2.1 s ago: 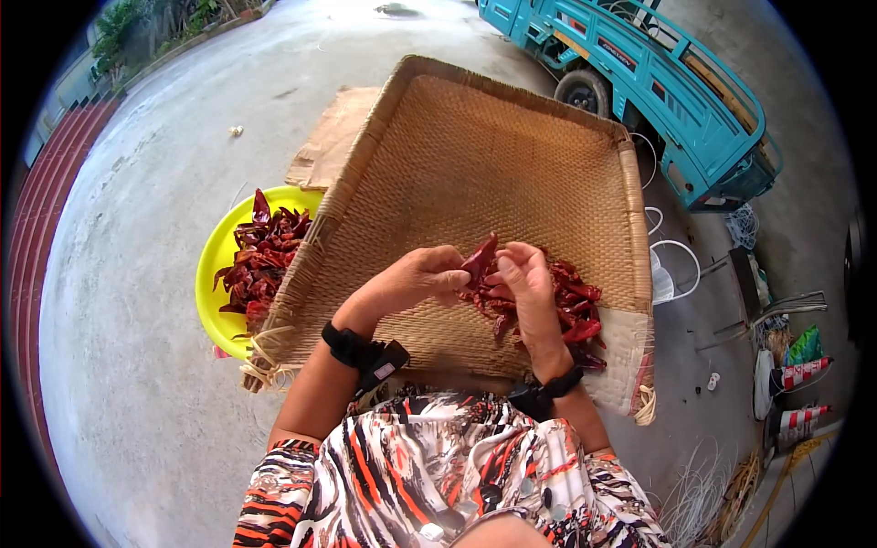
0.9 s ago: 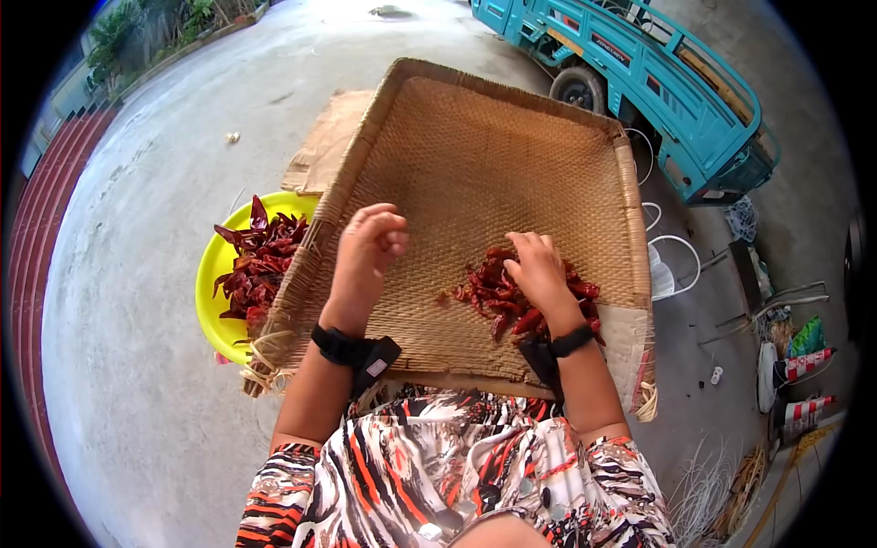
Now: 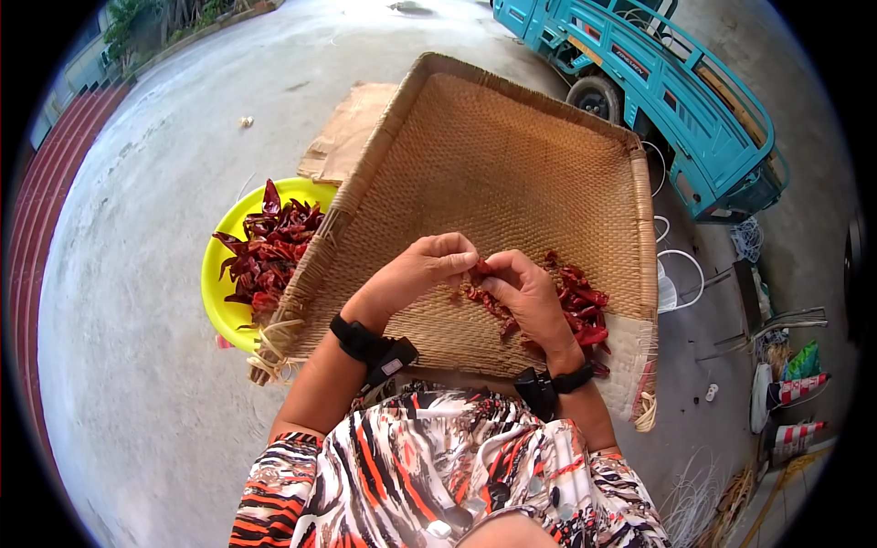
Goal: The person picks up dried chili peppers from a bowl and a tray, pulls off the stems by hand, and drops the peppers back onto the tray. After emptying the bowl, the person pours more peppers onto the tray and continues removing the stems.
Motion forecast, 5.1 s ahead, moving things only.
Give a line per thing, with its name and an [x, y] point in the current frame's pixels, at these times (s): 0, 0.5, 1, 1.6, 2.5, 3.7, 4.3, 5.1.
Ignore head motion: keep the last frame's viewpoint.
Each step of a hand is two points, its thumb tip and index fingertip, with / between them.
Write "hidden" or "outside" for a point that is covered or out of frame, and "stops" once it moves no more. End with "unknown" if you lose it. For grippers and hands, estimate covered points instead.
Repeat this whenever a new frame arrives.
thin red chili pepper: hidden [491, 265] [482, 269] [339, 156] hidden hidden hidden hidden
short dark red chili pepper: hidden hidden hidden hidden hidden [573, 269] [491, 277] [330, 174]
left hand: [474, 256]/[475, 267] [336, 183]/[367, 167] [482, 264]/[477, 266] [335, 179]/[354, 174] [475, 258]/[478, 261] [339, 194]/[347, 189] [486, 268]/[476, 269] [323, 186]/[339, 183]
right hand: [486, 283]/[485, 267] [497, 270]/[499, 256] [491, 276]/[488, 265] [561, 268]/[565, 254] [547, 275]/[544, 269] [570, 276]/[580, 264] [493, 288]/[498, 273] [562, 252]/[563, 240]

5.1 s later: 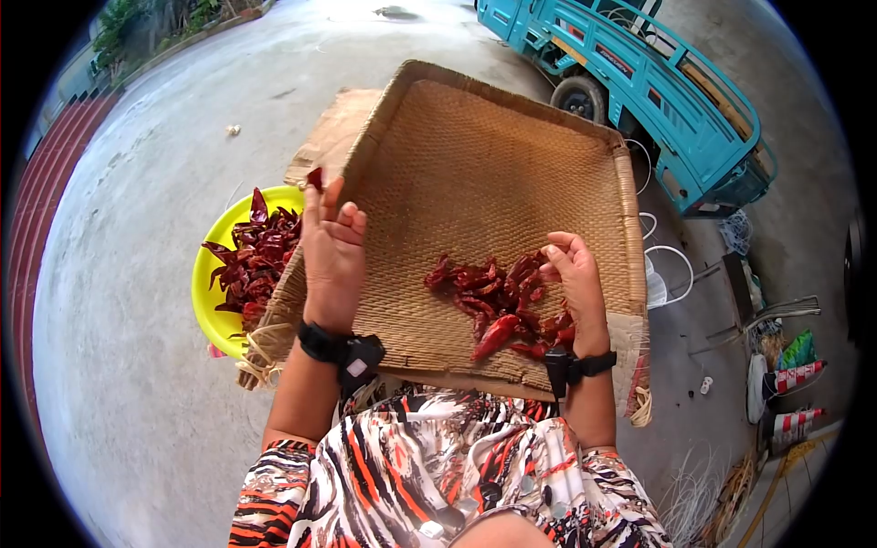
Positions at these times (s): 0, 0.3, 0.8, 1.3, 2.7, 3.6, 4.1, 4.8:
dark red chili pepper: hidden hidden [526, 254] [490, 261] hidden hidden hidden hidden
broad red chili pepper: hidden hidden hidden hidden [482, 278] [423, 203] [273, 189] hidden
small dark chili pepper: hidden hidden hidden hidden hidden hidden [439, 280] [452, 261]
left hand: [308, 191]/[324, 188] [365, 207]/[365, 202] [452, 247]/[454, 245] [478, 283]/[481, 282] [448, 253]/[446, 246] [397, 201]/[414, 205] [395, 215]/[399, 216] [449, 242]/[448, 247]
right hand: [548, 250]/[549, 238] [529, 269]/[519, 250] [520, 259]/[520, 256] [497, 260]/[490, 257] [486, 281]/[483, 272] [520, 228]/[496, 232] [441, 288]/[445, 275] [460, 265]/[457, 257]

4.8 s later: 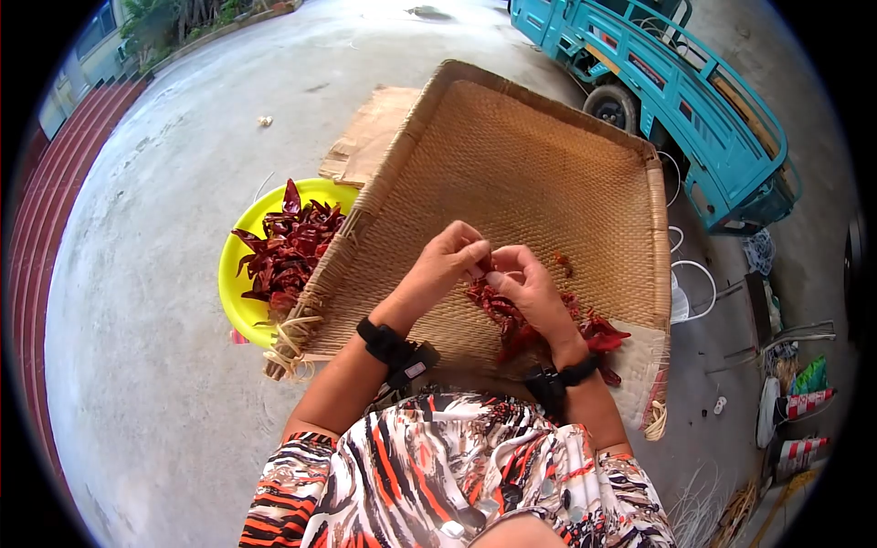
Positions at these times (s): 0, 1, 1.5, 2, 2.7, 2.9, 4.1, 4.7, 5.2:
small red chili pepper: hidden [489, 277] [491, 268] [460, 211] hidden hidden hidden hidden hidden
small orange-red chili pepper: hidden hidden hidden hidden hidden [519, 265] [334, 196] hidden hidden
long bright red chili pepper: [515, 342] [515, 342] [515, 342] [515, 342] [515, 342] [515, 342] [524, 340] [550, 289] [544, 278]
left hand: [485, 245]/[484, 250] [424, 205]/[419, 188] [486, 263]/[484, 255] [446, 205]/[449, 214] [476, 246]/[475, 236] [506, 288]/[506, 274] [357, 191]/[362, 184] [515, 283]/[512, 279] [520, 285]/[521, 293]
right hand: [495, 268]/[492, 260] [496, 282]/[493, 266] [494, 276]/[498, 263] [510, 267]/[513, 258] [529, 288]/[527, 279] [525, 270]/[521, 267] [528, 336]/[523, 318] [549, 287]/[550, 280] [541, 285]/[536, 279]

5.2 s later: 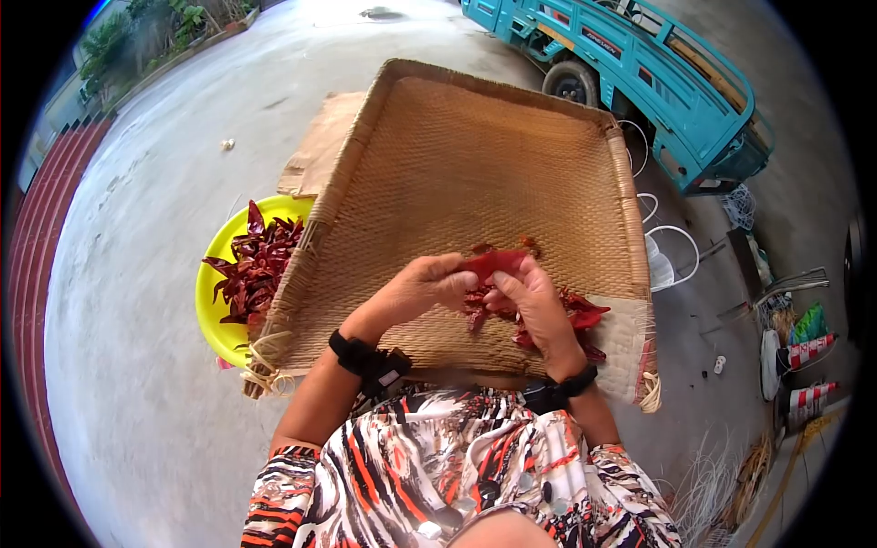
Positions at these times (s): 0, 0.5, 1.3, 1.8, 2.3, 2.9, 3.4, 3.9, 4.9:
wide dark red chili pepper: hidden hidden [542, 261] [475, 276] [474, 276] hidden hidden hidden hidden
large glossy red chili pepper: hidden hidden hidden [582, 317] [582, 317] [580, 319] [579, 321] [510, 262] [266, 234]
left hand: [475, 274]/[481, 282] [332, 204]/[341, 193] [473, 270]/[474, 261] [471, 267]/[465, 278] [462, 247]/[470, 269] [368, 209]/[382, 209] [391, 217]/[407, 222] [461, 262]/[468, 261] [323, 201]/[355, 172]
right hand: [500, 271]/[495, 266] [571, 279]/[575, 264] [534, 271]/[542, 234] [479, 282]/[480, 257] [483, 284]/[480, 280] [566, 284]/[565, 272] [595, 324]/[588, 308] [496, 268]/[491, 263] [535, 253]/[529, 244]

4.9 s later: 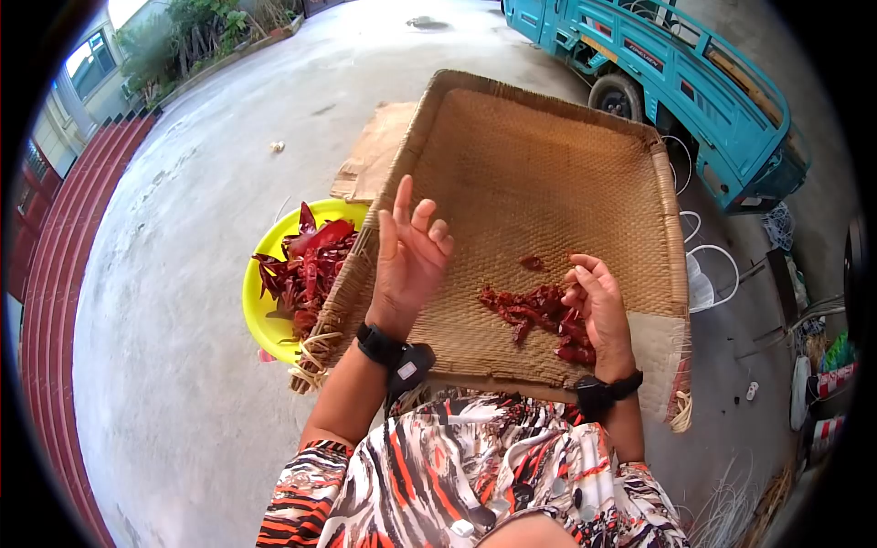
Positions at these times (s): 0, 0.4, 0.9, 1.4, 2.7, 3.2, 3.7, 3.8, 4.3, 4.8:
dark crimson chili pepper: hidden [616, 362] [604, 343] [525, 299] hidden hidden hidden hidden hidden hidden
orange-red chili pepper: hidden hidden hidden hidden [587, 292] [577, 293] [530, 281] [530, 281] [498, 226] hidden
left hand: [382, 208]/[413, 182] [474, 244]/[485, 239] [476, 248]/[484, 246] [517, 285]/[518, 283] [402, 223]/[425, 224] [473, 245]/[481, 246] [515, 283]/[511, 293] [516, 283]/[513, 296] [470, 234]/[490, 234] [457, 234]/[477, 235]
right hand: [581, 268]/[575, 259] [612, 346]/[621, 327] [615, 351]/[618, 337] [546, 306]/[542, 289] [600, 301]/[600, 285] [596, 281]/[597, 272] [549, 268]/[551, 260] [551, 268]/[551, 260] [576, 258]/[573, 248] [558, 328]/[550, 305]

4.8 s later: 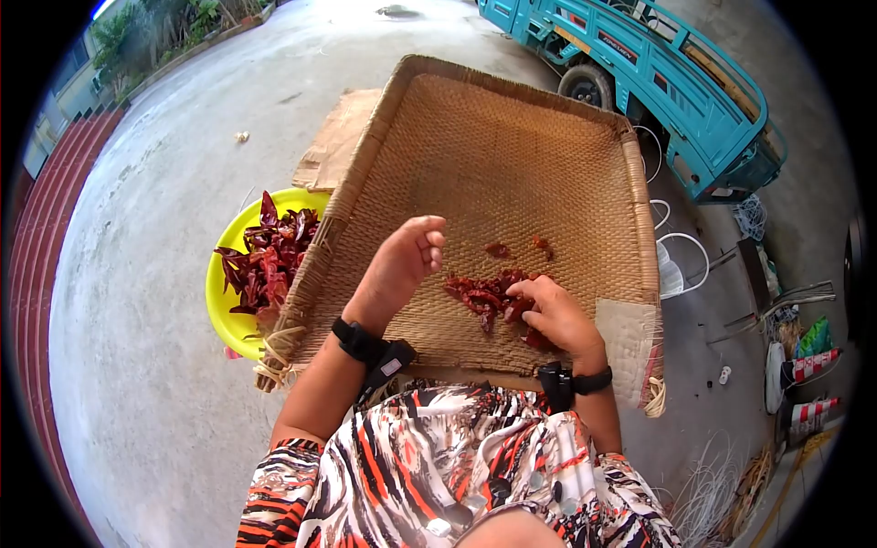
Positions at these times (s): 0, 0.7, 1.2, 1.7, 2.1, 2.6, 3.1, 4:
slender glossy red chili pepper: [518, 308] [464, 255] [482, 253] hidden hidden hidden hidden hidden
small red chili pepper: hidden hidden hidden [486, 291] [478, 279] [461, 231] hidden hidden
thin red chili pepper: hidden hidden hidden hidden hidden hidden [475, 298] [446, 224]
left hand: [420, 222]/[441, 222] [462, 249]/[471, 260] [462, 248]/[466, 255] [340, 203]/[364, 198] [477, 275]/[475, 274] [439, 223]/[451, 231] [409, 218]/[417, 216] [420, 218]/[438, 222]
right hand: [526, 316]/[517, 293] [485, 266]/[486, 261] [494, 261]/[490, 267] [487, 298]/[489, 291] [485, 283]/[489, 280] [485, 275]/[485, 276] [473, 303]/[478, 297] [487, 288]/[486, 278]

